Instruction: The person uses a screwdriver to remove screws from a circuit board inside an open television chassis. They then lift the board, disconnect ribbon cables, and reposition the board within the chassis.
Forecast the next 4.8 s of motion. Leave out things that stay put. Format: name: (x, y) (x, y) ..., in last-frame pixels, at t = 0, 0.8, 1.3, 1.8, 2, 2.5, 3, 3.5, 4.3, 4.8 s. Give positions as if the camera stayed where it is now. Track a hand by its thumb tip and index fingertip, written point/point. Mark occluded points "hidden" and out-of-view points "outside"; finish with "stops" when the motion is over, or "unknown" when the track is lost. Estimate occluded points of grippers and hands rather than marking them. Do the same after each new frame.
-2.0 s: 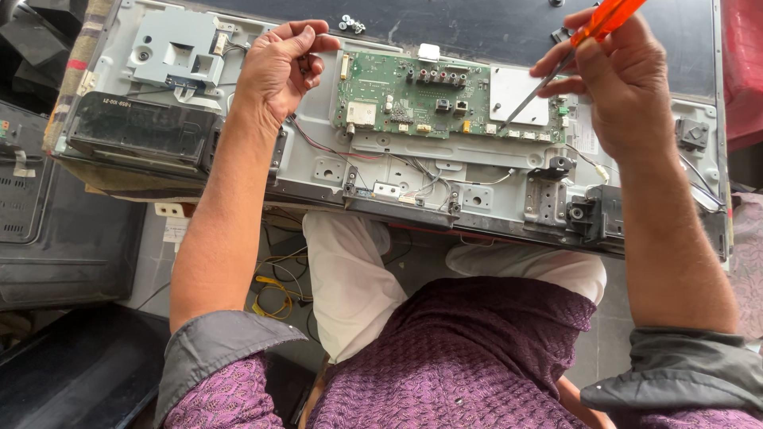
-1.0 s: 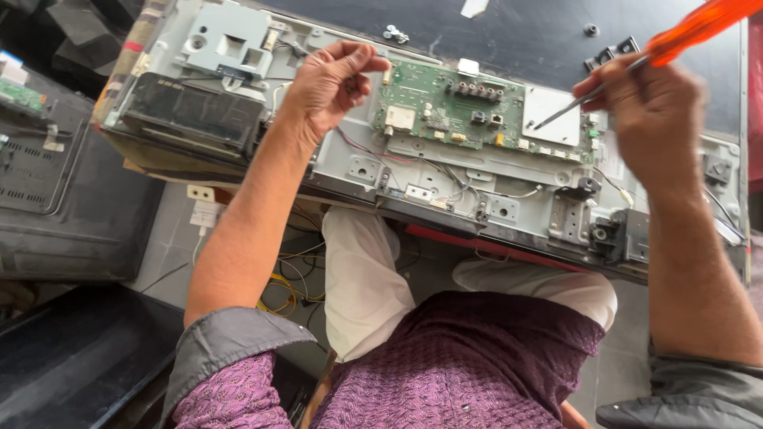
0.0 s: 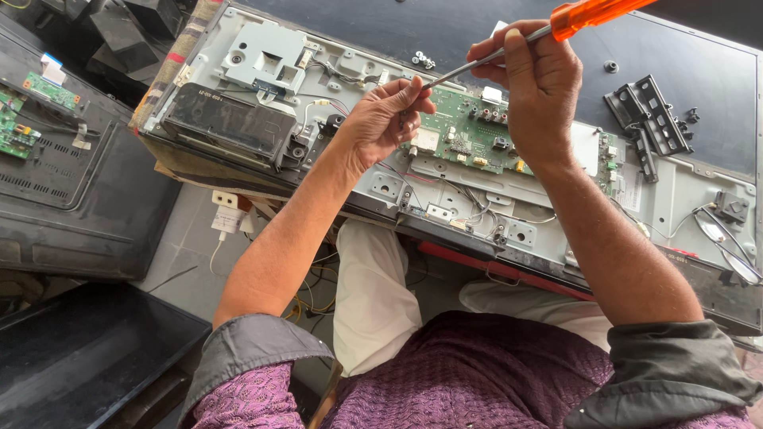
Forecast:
orange-handled screwdriver: (548, 30) (472, 9) (456, 14) (448, 14) (445, 14) (443, 14) (448, 15) (445, 14) stops
left hand: (414, 80)/(421, 95) (408, 73)/(404, 90) (406, 85)/(398, 98) (422, 74)/(420, 77) (428, 75)/(424, 73) (430, 67)/(431, 72) (423, 68)/(424, 83) (411, 82)/(405, 95) (405, 99)/(402, 92) (406, 94)/(402, 88)
right hand: (512, 33)/(499, 34) (454, 16)/(453, 23) (437, 21)/(441, 31) (426, 30)/(440, 46) (425, 26)/(426, 34) (424, 30)/(427, 29) (430, 31)/(429, 36) (423, 33)/(425, 40) (428, 19)/outside (431, 0)/(431, 8)

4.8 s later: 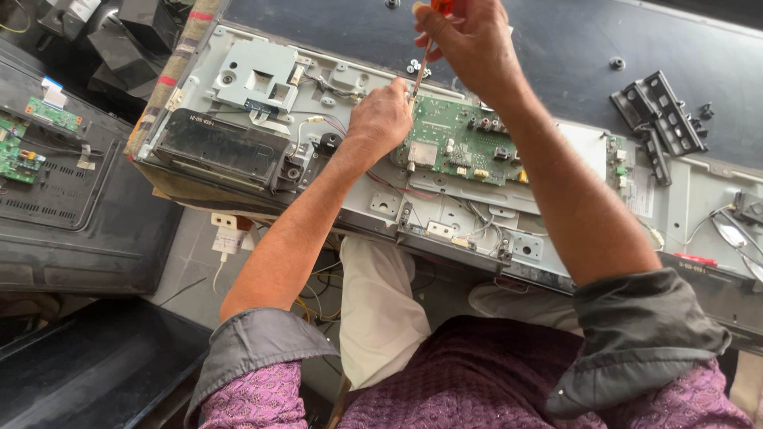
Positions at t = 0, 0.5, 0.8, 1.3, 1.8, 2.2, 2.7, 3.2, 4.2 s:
orange-handled screwdriver: (438, 15) (436, 15) (447, 16) (453, 5) (469, 4) outside (469, 16) (443, 58) (425, 62)
left hand: (406, 100)/(402, 94) (404, 91)/(402, 90) (384, 89)/(396, 72) (387, 76)/(397, 68) (386, 60)/(397, 67) (390, 58)/(402, 70) (390, 70)/(405, 85) (384, 116)/(388, 117) (412, 130)/(409, 124)
right hand: (426, 7)/(426, 14) (421, 16)/(420, 18) (433, 26)/(429, 32) (444, 4)/(437, 12) outside outside (441, 28)/(438, 28) (426, 77)/(425, 79) (398, 89)/(420, 94)

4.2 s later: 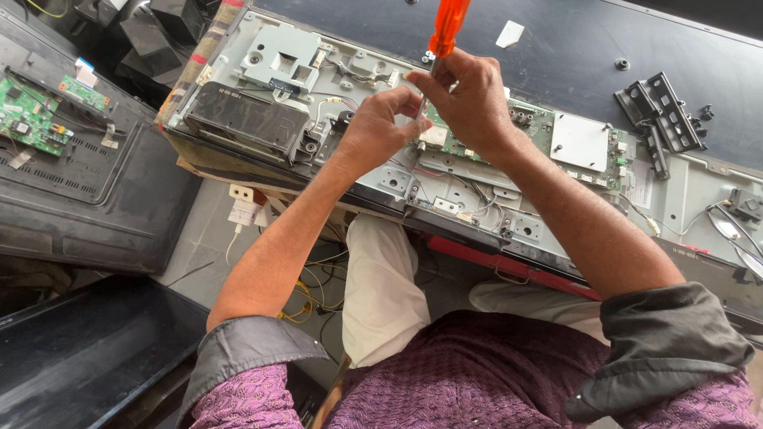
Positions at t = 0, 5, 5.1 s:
orange-handled screwdriver: (440, 54) (420, 74) (423, 70)
left hand: (425, 119)/(422, 114) (367, 101)/(379, 78) (370, 104)/(381, 77)
right hand: (413, 78)/(434, 84) (422, 48)/(412, 63) (436, 45)/(418, 58)

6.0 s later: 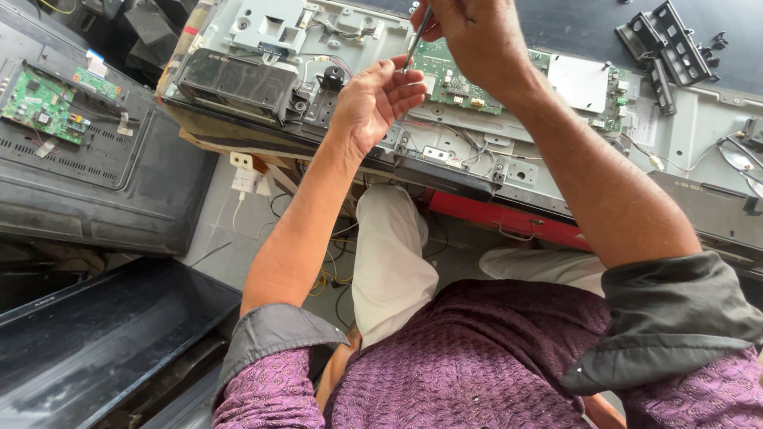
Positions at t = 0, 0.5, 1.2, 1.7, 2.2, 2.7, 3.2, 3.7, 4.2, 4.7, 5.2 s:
orange-handled screwdriver: (426, 18) (439, 13) (451, 8) (450, 21) (471, 8) (470, 10) (466, 11) (454, 10) (464, 10) stops
left hand: (385, 62)/(406, 59) (399, 64)/(409, 56) (396, 65)/(407, 55) (413, 77)/(423, 72) (447, 82)/(445, 77) (450, 82)/(448, 79) (455, 81)/(449, 80) (452, 74)/(449, 72) stops
right hand: outside/(418, 6) outside/(432, 7) outside outside/(445, 11) (455, 26)/(458, 31) (453, 27)/(455, 34) (447, 30)/(459, 33) (450, 33)/(453, 29) (450, 29)/(459, 26) (451, 22)/(454, 32) (445, 23)/(457, 24)

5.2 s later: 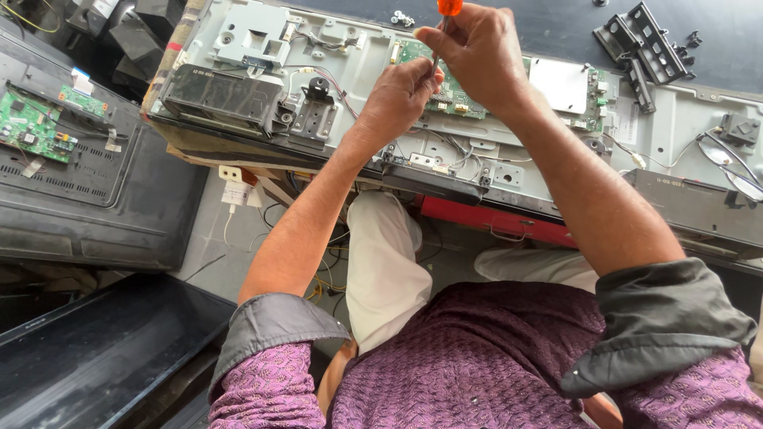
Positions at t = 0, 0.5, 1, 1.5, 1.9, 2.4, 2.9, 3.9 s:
left hand: (436, 76)/(437, 78) (436, 79)/(435, 80) (439, 78)/(442, 78) (435, 82)/(437, 83) (436, 82)/(438, 82) (434, 81)/(437, 82) (432, 83)/(436, 82) (405, 75)/(394, 47)
right hand: (425, 31)/(437, 32) (428, 35)/(427, 18) (426, 12)/(432, 15) (443, 17)/(434, 24) (444, 5)/(434, 15) (429, 7)/(426, 18) (435, 14)/(425, 19) outside/(588, 9)

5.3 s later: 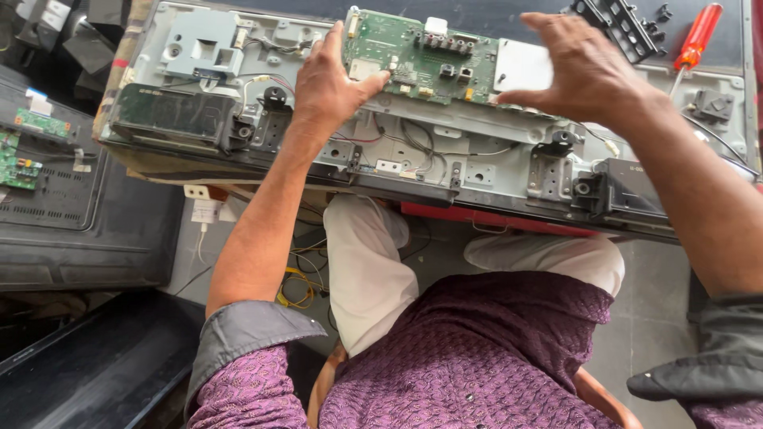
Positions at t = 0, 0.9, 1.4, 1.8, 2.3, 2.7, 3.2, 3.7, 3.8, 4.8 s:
green main circuit board: (459, 69) (467, 66) (468, 62) (458, 53) (453, 61) (450, 65) (428, 78) (419, 88) (419, 89) (428, 91)
thin wire harness: (405, 139) (405, 139) (405, 139) (413, 143) (410, 151) (405, 150) (407, 160) (407, 170) (405, 165) (413, 169)
left hand: (384, 79)/(333, 23) (375, 88)/(314, 44) (387, 135)/(371, 118) (420, 155)/(421, 115) (408, 150)/(402, 144) (388, 151)/(400, 140) (392, 163)/(405, 154) (380, 171)/(398, 167) (376, 166)/(394, 159) (326, 136)/(315, 100)
right hand: (506, 106)/(533, 19) (465, 115)/(476, 20) (469, 112)/(479, 20) (469, 86)/(478, 19) (451, 102)/(464, 21) (447, 111)/(456, 25) (428, 124)/(436, 38) (414, 139)/(422, 46) (413, 141)/(421, 47) (524, 157)/(543, 73)

